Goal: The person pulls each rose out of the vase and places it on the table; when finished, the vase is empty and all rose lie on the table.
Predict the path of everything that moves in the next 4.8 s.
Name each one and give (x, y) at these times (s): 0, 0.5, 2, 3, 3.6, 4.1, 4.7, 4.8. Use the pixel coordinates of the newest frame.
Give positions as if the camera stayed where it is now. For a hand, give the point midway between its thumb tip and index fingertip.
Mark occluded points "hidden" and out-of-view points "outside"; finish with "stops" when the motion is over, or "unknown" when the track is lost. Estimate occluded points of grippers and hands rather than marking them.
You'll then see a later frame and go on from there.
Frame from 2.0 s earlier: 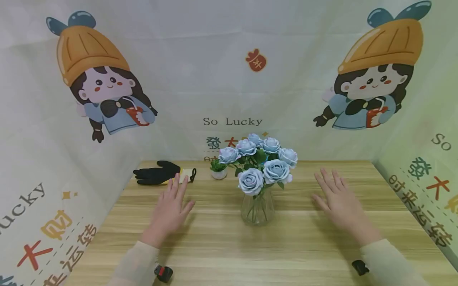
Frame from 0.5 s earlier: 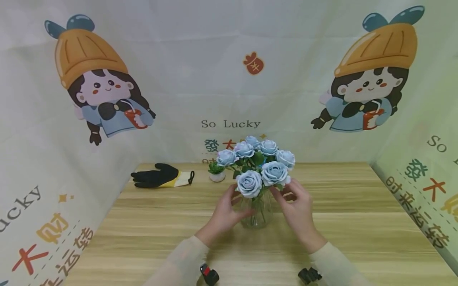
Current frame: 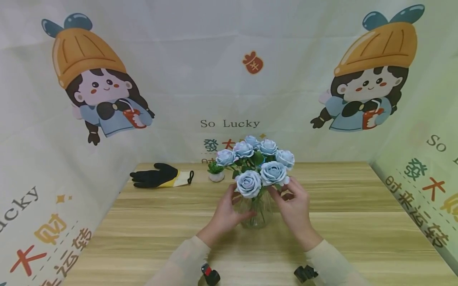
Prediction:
light blue rose: (273, 173) (280, 167) (335, 97) (350, 143) (353, 170) (352, 186) (345, 194) (345, 195)
right hand: (262, 182) (266, 177) (306, 130) (332, 165) (343, 187) (347, 199) (342, 207) (342, 207)

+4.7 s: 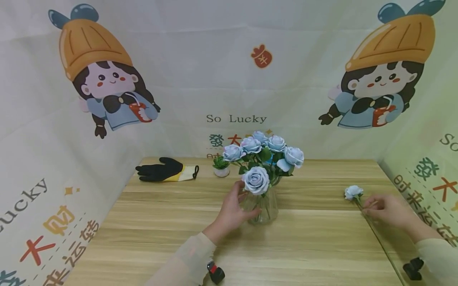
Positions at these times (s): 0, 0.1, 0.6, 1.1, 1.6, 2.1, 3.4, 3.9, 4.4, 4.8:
light blue rose: (293, 156) (293, 156) (293, 156) (293, 156) (293, 156) (293, 156) (304, 150) (309, 140) (326, 126) (355, 109)
right hand: (349, 205) (349, 205) (343, 200) (304, 195) (277, 185) (274, 175) (280, 165) (284, 157) (297, 147) (319, 133)

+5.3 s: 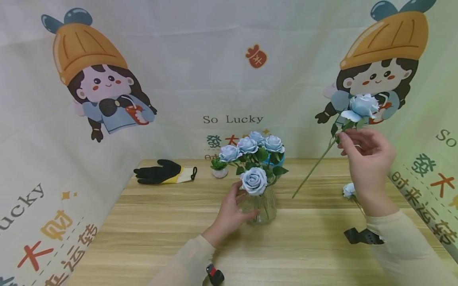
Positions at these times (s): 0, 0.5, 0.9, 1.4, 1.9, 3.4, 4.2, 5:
light blue rose: (364, 106) (336, 144) (333, 166) (328, 182) (326, 189) hidden (325, 189) (325, 189)
right hand: (329, 134) (321, 164) (323, 183) (321, 196) (319, 200) (278, 178) (261, 166) (259, 163)

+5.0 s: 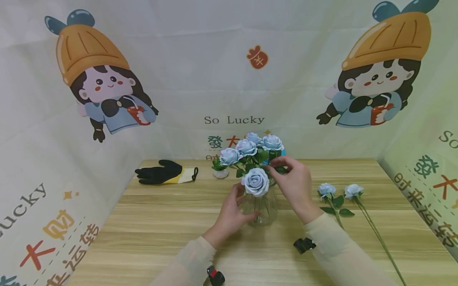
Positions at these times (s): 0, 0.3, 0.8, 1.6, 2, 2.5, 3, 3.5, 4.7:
light blue rose: (271, 143) (277, 138) (286, 134) (306, 121) (316, 113) (346, 100) (344, 109) (316, 151) (297, 188)
right hand: (260, 163) (264, 160) (272, 155) (286, 143) (294, 138) (315, 127) (321, 138) (305, 171) (291, 199)

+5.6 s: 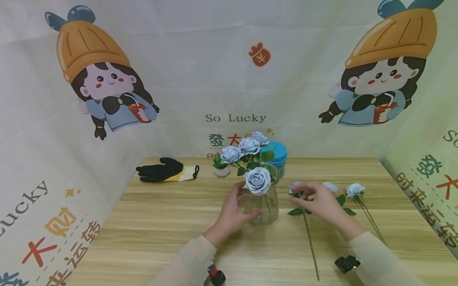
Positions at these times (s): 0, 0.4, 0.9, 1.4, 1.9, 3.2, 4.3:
light blue rose: (230, 155) (230, 155) (230, 155) (230, 155) (230, 155) (229, 149) (216, 112)
left hand: (247, 192) (247, 192) (247, 192) (247, 191) (229, 177) (236, 166) (223, 138)
right hand: (282, 191) (265, 187) (259, 185) stops

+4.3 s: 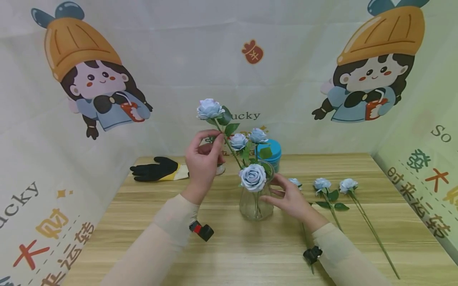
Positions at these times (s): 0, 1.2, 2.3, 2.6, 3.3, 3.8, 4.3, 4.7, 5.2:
light blue rose: (210, 110) (194, 124) (217, 181) (218, 182) (221, 184) (221, 184) hidden hidden hidden
left hand: (217, 136) (195, 146) (213, 193) (214, 193) (212, 189) (227, 165) (233, 160) stops

